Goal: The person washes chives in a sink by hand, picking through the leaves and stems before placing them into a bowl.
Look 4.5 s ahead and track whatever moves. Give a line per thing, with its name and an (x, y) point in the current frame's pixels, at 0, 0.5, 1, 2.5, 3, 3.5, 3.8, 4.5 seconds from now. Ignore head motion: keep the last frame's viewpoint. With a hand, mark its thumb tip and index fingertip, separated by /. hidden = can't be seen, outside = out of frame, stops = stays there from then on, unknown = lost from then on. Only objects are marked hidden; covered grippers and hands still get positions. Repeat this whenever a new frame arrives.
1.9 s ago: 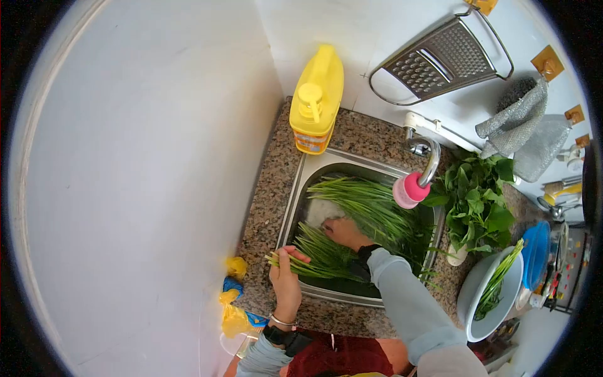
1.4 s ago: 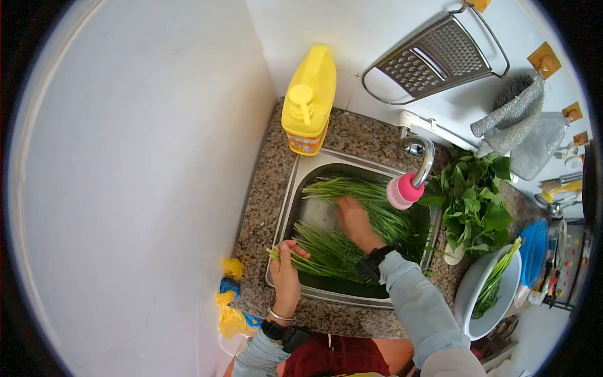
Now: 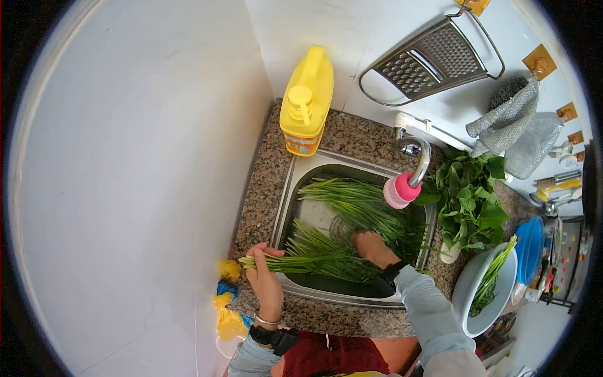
bunch of green chives: (287, 264) (300, 268) (307, 265) (294, 266) (298, 266) (303, 267) stops
left hand: (254, 251)/(265, 246) (280, 248)/(291, 246) (292, 242)/(297, 238) (262, 250)/(270, 244) (274, 249)/(280, 243) (281, 249)/(287, 241) (279, 251)/(285, 243) (284, 251)/(290, 245)
right hand: (361, 246)/(361, 244) (325, 226)/(330, 224) (326, 251)/(326, 247) (303, 252)/(298, 249) (297, 257)/(295, 251) (301, 255)/(300, 250) (332, 230)/(331, 224) (336, 224)/(337, 217)

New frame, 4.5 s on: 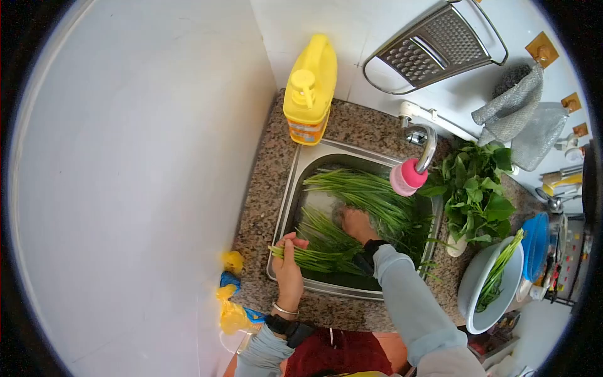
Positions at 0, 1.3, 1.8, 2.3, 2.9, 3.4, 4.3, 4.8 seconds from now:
bunch of green chives: (309, 259) (315, 254) (317, 254) (318, 255) (305, 251) (285, 266) (304, 264) (321, 252)
left hand: (288, 242)/(294, 235) (300, 230)/(304, 224) (301, 230)/(306, 225) (304, 231)/(308, 225) (275, 227)/(287, 226) (251, 250)/(264, 249) (286, 241)/(297, 241) (312, 222)/(315, 219)
right hand: (341, 216)/(342, 208) (342, 218)/(342, 216) (342, 215)/(345, 215) (353, 227)/(359, 221) (359, 228)/(361, 224) (368, 222)/(365, 216) (344, 214)/(342, 213) (330, 234)/(329, 230)

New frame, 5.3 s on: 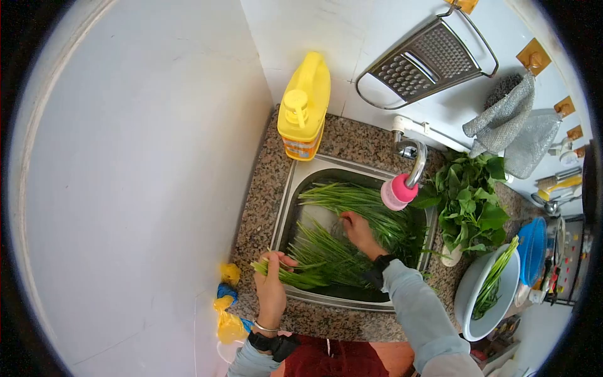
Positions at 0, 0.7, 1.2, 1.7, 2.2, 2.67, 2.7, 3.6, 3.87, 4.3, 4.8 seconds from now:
bunch of green chives: (292, 277) (290, 279) (312, 263) (283, 272) (290, 275) (308, 263) (310, 263) (330, 260) stops
left hand: (272, 255)/(283, 256) (267, 255)/(275, 256) (303, 234)/(306, 234) (258, 255)/(270, 256) (271, 254)/(283, 255) (300, 234)/(308, 236) (302, 233)/(310, 236) (333, 243)/(324, 236) stops
right hand: (343, 220)/(342, 215) (341, 225)/(340, 220) (322, 244)/(321, 240) (336, 222)/(335, 214) (337, 226)/(338, 221) (330, 227)/(327, 228) (330, 227)/(327, 228) (347, 196)/(342, 198) (348, 219)/(351, 212) (333, 221)/(332, 221) (362, 236)/(358, 229)

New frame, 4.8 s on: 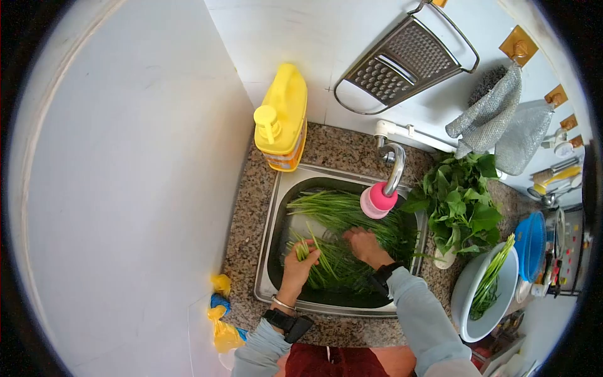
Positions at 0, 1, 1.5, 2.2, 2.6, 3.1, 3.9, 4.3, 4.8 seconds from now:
bunch of green chives: (317, 268) (277, 273) (268, 289) (279, 289) (282, 287) (288, 285) (275, 285) (285, 288) (299, 280)
left hand: (318, 251)/(313, 242) (244, 252)/(255, 248) (240, 274)/(251, 270) (257, 272)/(267, 267) (261, 267)/(270, 264) (270, 263)/(280, 260) (254, 264)/(265, 261) (265, 270)/(274, 267) (286, 257)/(292, 253)
right hand: (353, 242)/(348, 236) (344, 261)/(341, 258) (347, 245)/(344, 242) (335, 241)/(336, 232) (335, 238)/(339, 233) (339, 239)/(339, 236) (353, 255)/(353, 249) (318, 239)/(321, 237) (331, 243)/(328, 239)

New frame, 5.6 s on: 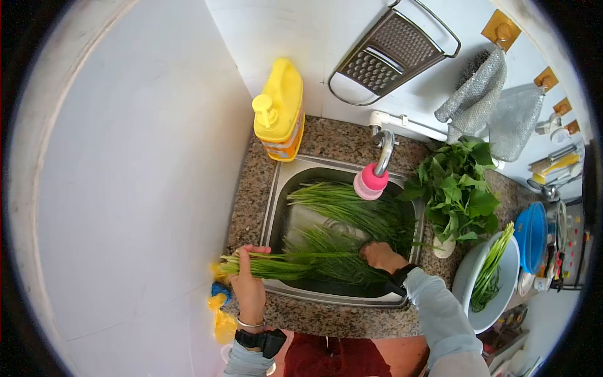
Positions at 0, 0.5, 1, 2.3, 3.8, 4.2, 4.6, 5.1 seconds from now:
bunch of green chives: (268, 267) (288, 272) (304, 261) (285, 265) (310, 262) (310, 265) (299, 265) (306, 261)
left hand: (240, 251)/(253, 247) (269, 255)/(279, 253) (296, 237)/(299, 234) (270, 248)/(279, 248) (303, 244)/(303, 237) (308, 252)/(308, 246) (290, 253)/(290, 245) (300, 240)/(300, 238)
right hand: (370, 259)/(366, 254) (325, 228)/(328, 227) (311, 240)/(314, 239) (324, 225)/(323, 223) (304, 238)/(304, 233) (310, 219)/(311, 217) (307, 236)/(309, 235) (303, 231)/(301, 233)

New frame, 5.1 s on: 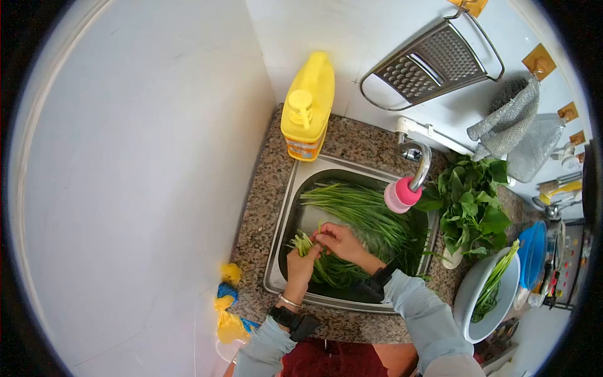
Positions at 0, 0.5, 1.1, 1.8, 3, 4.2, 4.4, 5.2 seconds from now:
bunch of green chives: (319, 266) (328, 267) (324, 267) (319, 273) (314, 272) (300, 286) (300, 284) (327, 269)
left hand: (315, 244)/(315, 242) (331, 248)/(330, 254) (325, 245)/(326, 250) (310, 256)/(315, 253) (303, 249)/(308, 247) (283, 268)/(293, 266) (285, 265)/(294, 264) (325, 244)/(325, 242)
right hand: (319, 235)/(316, 237) (329, 208)/(326, 211) (324, 225)/(323, 223) (352, 244)/(351, 237) (339, 261)/(338, 258) (340, 246)/(344, 239) (344, 240)/(347, 235) (328, 242)/(319, 241)

